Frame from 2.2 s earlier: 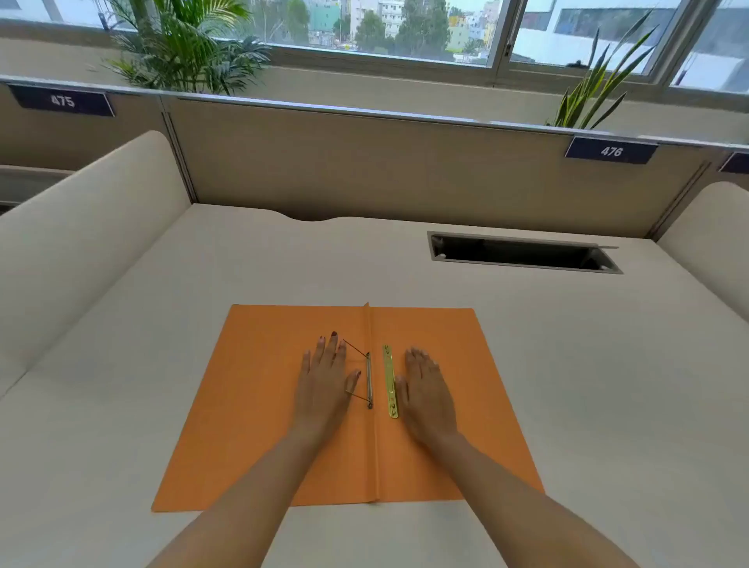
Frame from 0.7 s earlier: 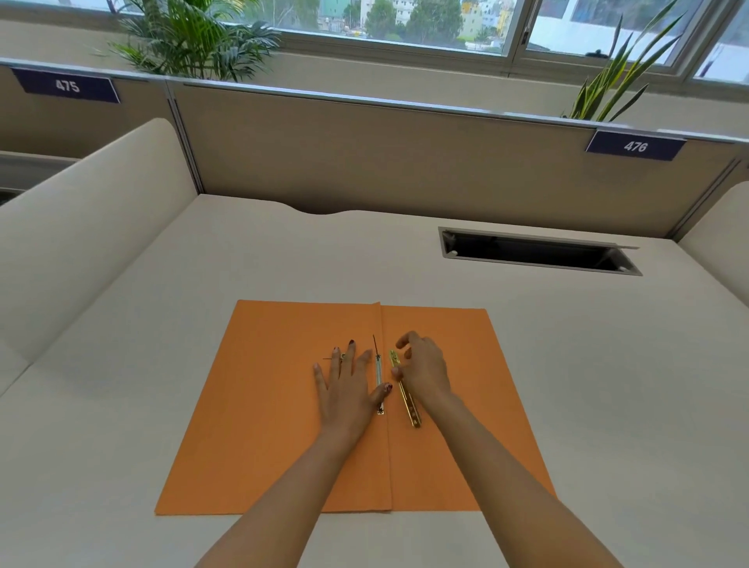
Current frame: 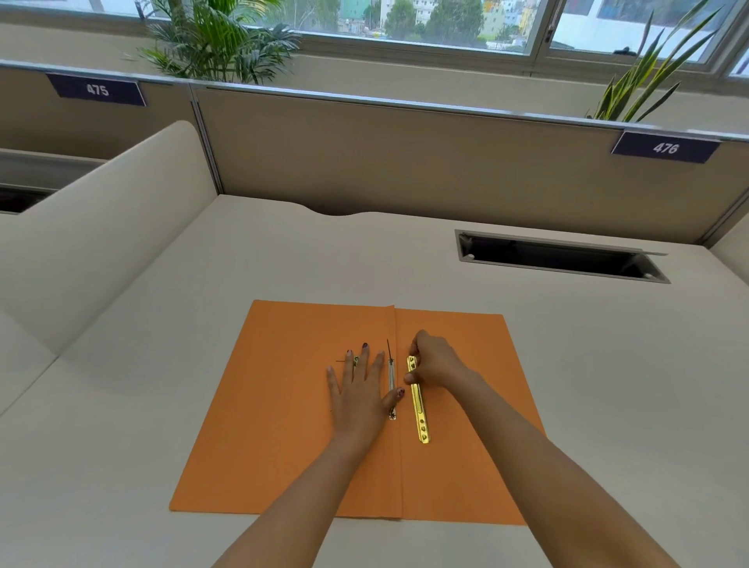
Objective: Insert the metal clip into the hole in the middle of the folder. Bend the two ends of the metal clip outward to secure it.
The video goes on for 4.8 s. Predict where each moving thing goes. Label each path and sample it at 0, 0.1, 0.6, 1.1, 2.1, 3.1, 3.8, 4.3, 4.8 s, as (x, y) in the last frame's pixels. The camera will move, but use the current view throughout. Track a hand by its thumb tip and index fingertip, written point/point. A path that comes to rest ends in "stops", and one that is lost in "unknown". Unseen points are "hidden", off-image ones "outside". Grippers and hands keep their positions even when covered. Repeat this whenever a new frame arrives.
gold metal clip bar: (418, 399) (418, 397) (430, 374) (414, 380) (401, 378) (406, 381) (403, 380) stops
left hand: (400, 383)/(378, 348) (401, 384)/(378, 348) (401, 384)/(378, 348) (395, 370)/(382, 348) (391, 356)/(403, 352) (370, 386)/(377, 370) (395, 408)/(399, 406) (404, 401)/(404, 404) (400, 397)/(405, 397)
right hand: (405, 380)/(413, 352) (407, 375)/(415, 348) (439, 367)/(438, 361) (414, 366)/(413, 360) (400, 370)/(396, 355) (401, 372)/(406, 373) (410, 397)/(407, 401) (410, 394)/(411, 395) (405, 396)/(402, 401)

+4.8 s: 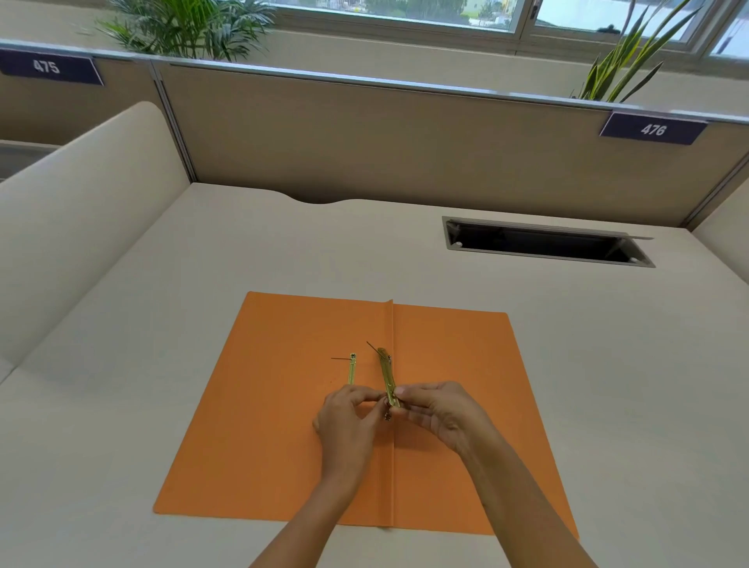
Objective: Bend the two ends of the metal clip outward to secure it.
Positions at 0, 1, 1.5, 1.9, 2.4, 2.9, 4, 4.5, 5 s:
left hand: (390, 396)/(395, 398) (391, 391)/(389, 363) stops
right hand: (394, 395)/(392, 400) (392, 404)/(394, 402) (404, 400)/(404, 399) (398, 368)/(397, 360) (396, 357)/(397, 358) (390, 349)/(393, 348) (391, 336)/(392, 339) (394, 336)/(394, 339) (380, 390)/(383, 400)

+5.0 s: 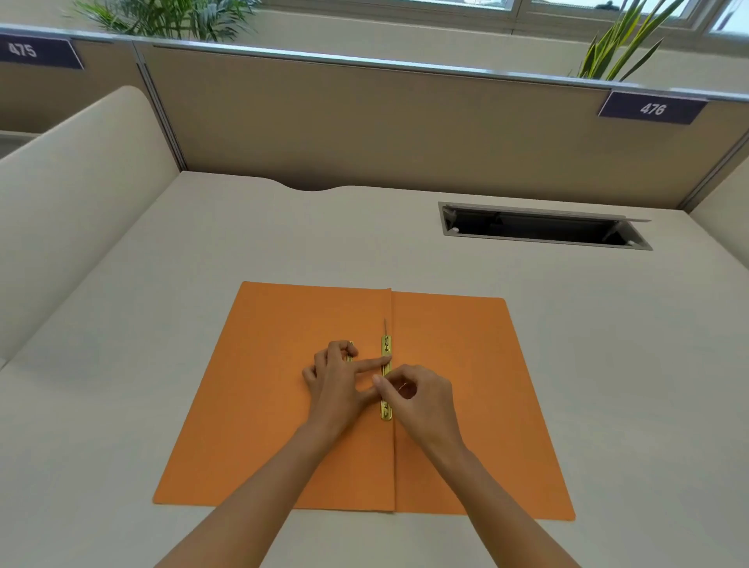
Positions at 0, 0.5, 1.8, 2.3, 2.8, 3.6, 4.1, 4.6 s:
left hand: (390, 378)/(389, 355) (390, 382)/(388, 355) (384, 378)/(388, 356) (387, 379)/(387, 355) (390, 381)/(387, 355) (390, 380)/(388, 356) (385, 379)/(384, 359) (298, 393)/(274, 363)
right hand: (377, 378)/(380, 388) (407, 405)/(401, 401) (385, 450)/(376, 452) (397, 433)/(391, 426) (406, 446)/(401, 447) (384, 431)/(383, 413) (385, 385)/(385, 349) (393, 386)/(388, 352)

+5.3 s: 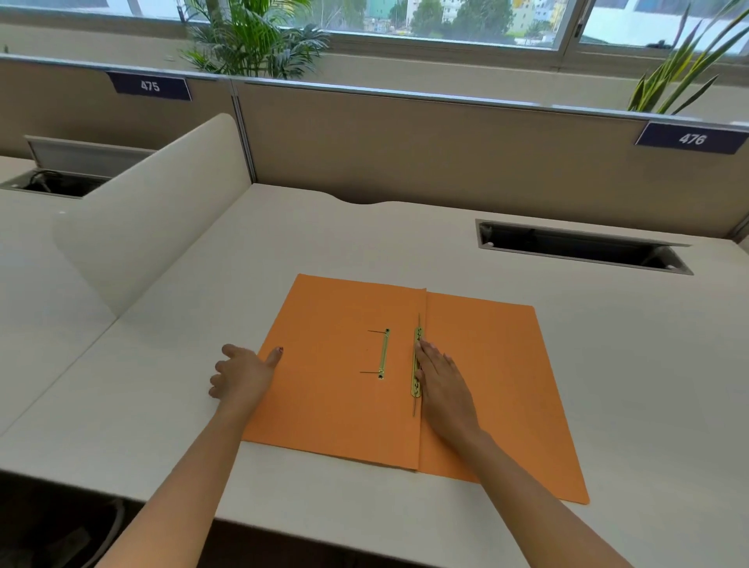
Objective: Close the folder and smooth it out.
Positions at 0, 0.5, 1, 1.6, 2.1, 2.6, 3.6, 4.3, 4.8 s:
orange paper folder: (411, 374) (407, 367) (438, 369) (503, 375) (490, 383) (472, 385) (432, 235) (424, 247) (421, 244)
left hand: (277, 350)/(233, 362) (266, 292)/(287, 305) (398, 332)/(427, 338) (464, 360)/(481, 350) (419, 375)/(408, 359) (425, 384)/(395, 357) (382, 233)/(371, 226) (387, 238)/(378, 233) (391, 241)/(373, 230)
right hand: (423, 369)/(420, 340) (423, 369)/(419, 341) (486, 347)/(478, 337) (601, 306)/(565, 320) (534, 392)/(579, 390) (524, 402)/(558, 393) (476, 246)/(489, 245) (463, 248)/(484, 243) (456, 257)/(471, 246)

